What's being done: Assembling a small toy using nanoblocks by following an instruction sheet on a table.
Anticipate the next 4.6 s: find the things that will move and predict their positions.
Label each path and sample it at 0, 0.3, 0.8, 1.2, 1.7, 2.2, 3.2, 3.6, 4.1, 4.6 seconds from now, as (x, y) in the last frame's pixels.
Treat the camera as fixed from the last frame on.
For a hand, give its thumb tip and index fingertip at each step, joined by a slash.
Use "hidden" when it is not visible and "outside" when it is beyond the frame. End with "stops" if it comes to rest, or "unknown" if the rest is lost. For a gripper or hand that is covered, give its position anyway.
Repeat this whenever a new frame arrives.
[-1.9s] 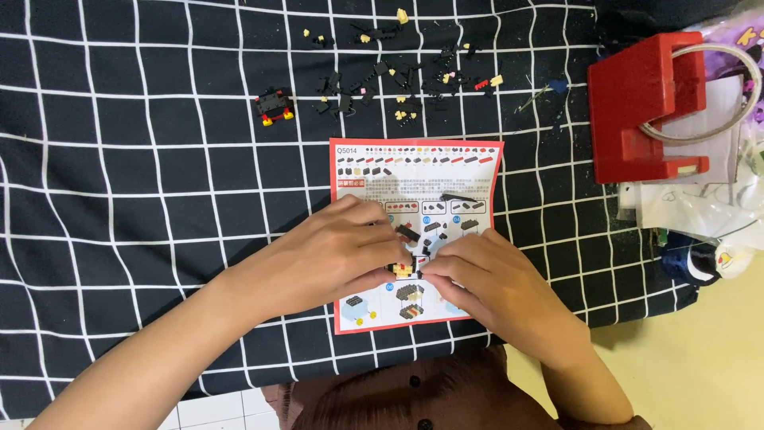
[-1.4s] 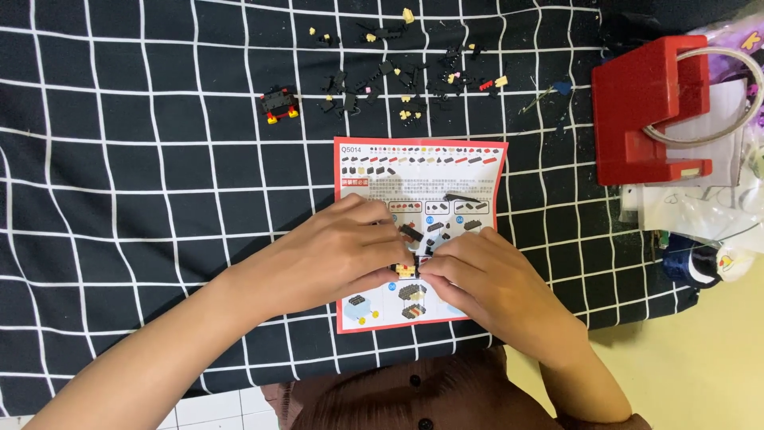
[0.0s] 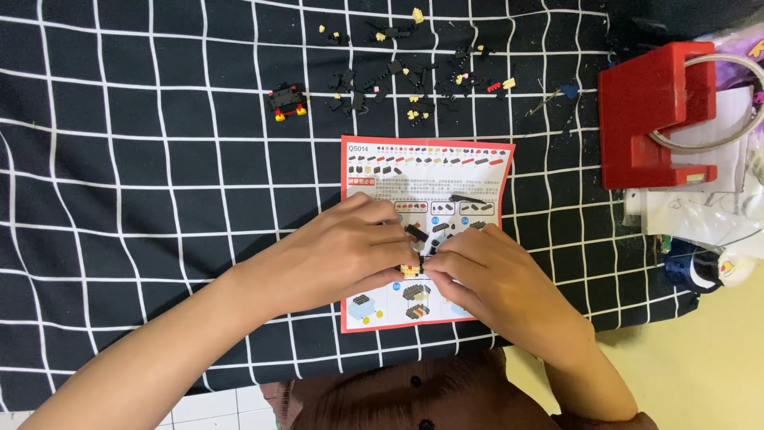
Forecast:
left hand: (407, 276)/(407, 267) (408, 275)/(407, 267) (408, 276)/(410, 267) (408, 275)/(417, 270) (409, 279)/(408, 270) (408, 278)/(408, 270) (398, 275)/(412, 259) (398, 276)/(413, 254) (396, 274)/(409, 256) (405, 283)/(415, 252)
right hand: (434, 276)/(434, 274) (434, 278)/(433, 274) (435, 279)/(433, 272) (435, 278)/(433, 273) (441, 272)/(441, 269) (435, 275)/(434, 270) (437, 272)/(432, 266) (436, 270)/(435, 267) (450, 268)/(447, 267) (447, 279)/(444, 259)

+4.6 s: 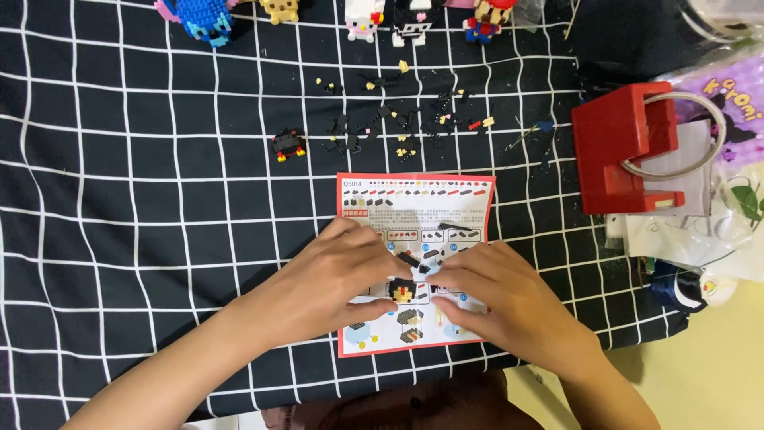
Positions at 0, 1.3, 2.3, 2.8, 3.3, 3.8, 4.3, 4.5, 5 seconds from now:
left hand: (396, 308)/(404, 279) (416, 325)/(392, 301) (418, 318)/(404, 286) (414, 315)/(410, 276) (414, 316)/(412, 277) (413, 312)/(410, 276) (410, 310)/(406, 265) (407, 310)/(402, 255) (399, 309)/(404, 248)
right hand: (436, 304)/(432, 285) (442, 301)/(442, 301) (435, 287)/(432, 290) (427, 287)/(425, 289) (438, 290)/(439, 294) (436, 297)/(433, 296) (422, 295)/(425, 297) (418, 298)/(415, 299) (424, 295)/(403, 294)

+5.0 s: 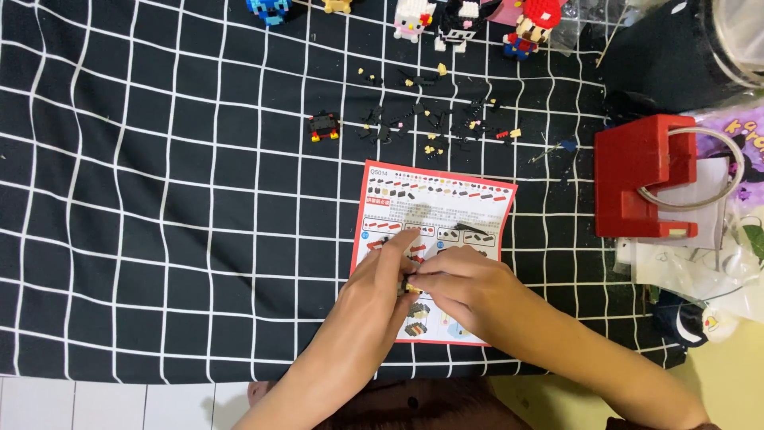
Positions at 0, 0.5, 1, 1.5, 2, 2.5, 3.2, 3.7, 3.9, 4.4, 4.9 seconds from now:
left hand: (406, 297)/(420, 237) (404, 298)/(419, 235) (406, 297)/(417, 236) (410, 294)/(416, 236) (411, 292)/(417, 236) (411, 292)/(416, 231) (413, 293)/(419, 235) (414, 290)/(421, 237) (414, 292)/(421, 237) (415, 294)/(419, 236) (414, 300)/(400, 241)
right hand: (431, 289)/(411, 285) (428, 280)/(414, 285) (422, 281)/(422, 290) (430, 275)/(433, 296) (418, 287)/(424, 296) (421, 284)/(430, 293) (436, 273)/(444, 287) (443, 276)/(449, 282) (441, 278)/(445, 284) (436, 272)/(439, 277) (421, 275)/(424, 279)

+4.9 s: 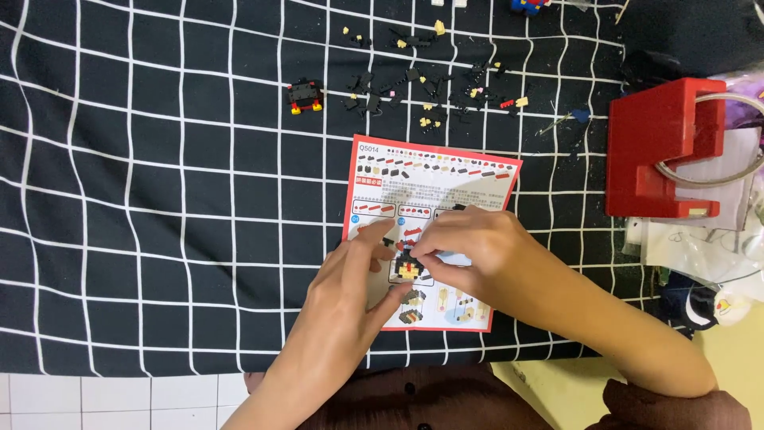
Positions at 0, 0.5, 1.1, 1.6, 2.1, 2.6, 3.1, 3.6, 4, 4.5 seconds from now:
left hand: (409, 289)/(393, 226) (404, 283)/(393, 229) (404, 282)/(392, 254) (407, 283)/(396, 230) (406, 283)/(395, 232) (407, 283)/(393, 228) (407, 281)/(394, 231) (408, 284)/(395, 230) (411, 288)/(400, 231) (417, 286)/(412, 239)
right hand: (416, 262)/(419, 267) (415, 268)/(416, 268) (413, 267)/(415, 268) (413, 265)/(416, 271) (413, 264)/(420, 272) (413, 262)/(417, 270) (418, 263)/(418, 273) (414, 259)/(412, 265) (437, 254)/(422, 250) (445, 259)/(431, 246)

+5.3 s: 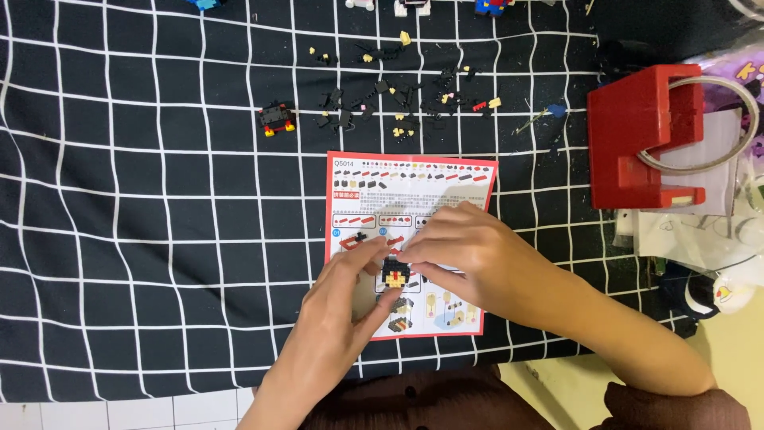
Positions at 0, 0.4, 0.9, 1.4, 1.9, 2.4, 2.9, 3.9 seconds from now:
black and tan nanoblock head assembly: (395, 274) (396, 275) (395, 275) (396, 275) (395, 276) (396, 275) (400, 276) (403, 311)
left hand: (397, 297)/(384, 243) (399, 296)/(389, 245) (397, 296)/(387, 245) (381, 305)/(367, 279) (349, 292)/(340, 291) (355, 299)/(344, 289) (385, 298)/(370, 276) (381, 298)/(384, 283)
right hand: (409, 270)/(402, 262) (407, 270)/(396, 263) (407, 270)/(396, 263) (405, 263)/(386, 259) (399, 272)/(382, 266) (399, 267)/(379, 265) (406, 262)/(402, 274) (405, 314)/(388, 308)

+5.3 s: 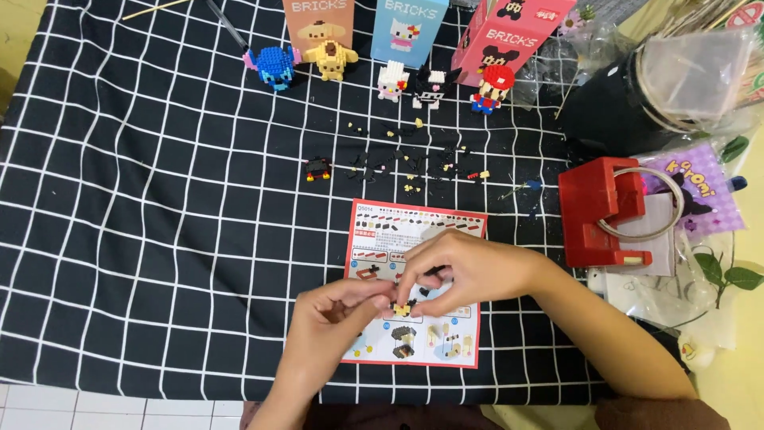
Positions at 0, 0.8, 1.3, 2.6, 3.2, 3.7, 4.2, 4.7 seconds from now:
left hand: (388, 303)/(394, 286) (391, 368)/(404, 344) (403, 368)/(420, 344) (400, 323)/(396, 275) (396, 334)/(386, 284) (393, 321)/(387, 292) (395, 318)/(390, 290) (393, 315)/(390, 290)
right hand: (413, 318)/(396, 308) (503, 336)/(504, 335) (500, 381)/(501, 377) (490, 350)/(486, 331) (495, 351)/(495, 347) (392, 291)/(396, 287) (390, 290)/(404, 297) (398, 293)/(399, 300)

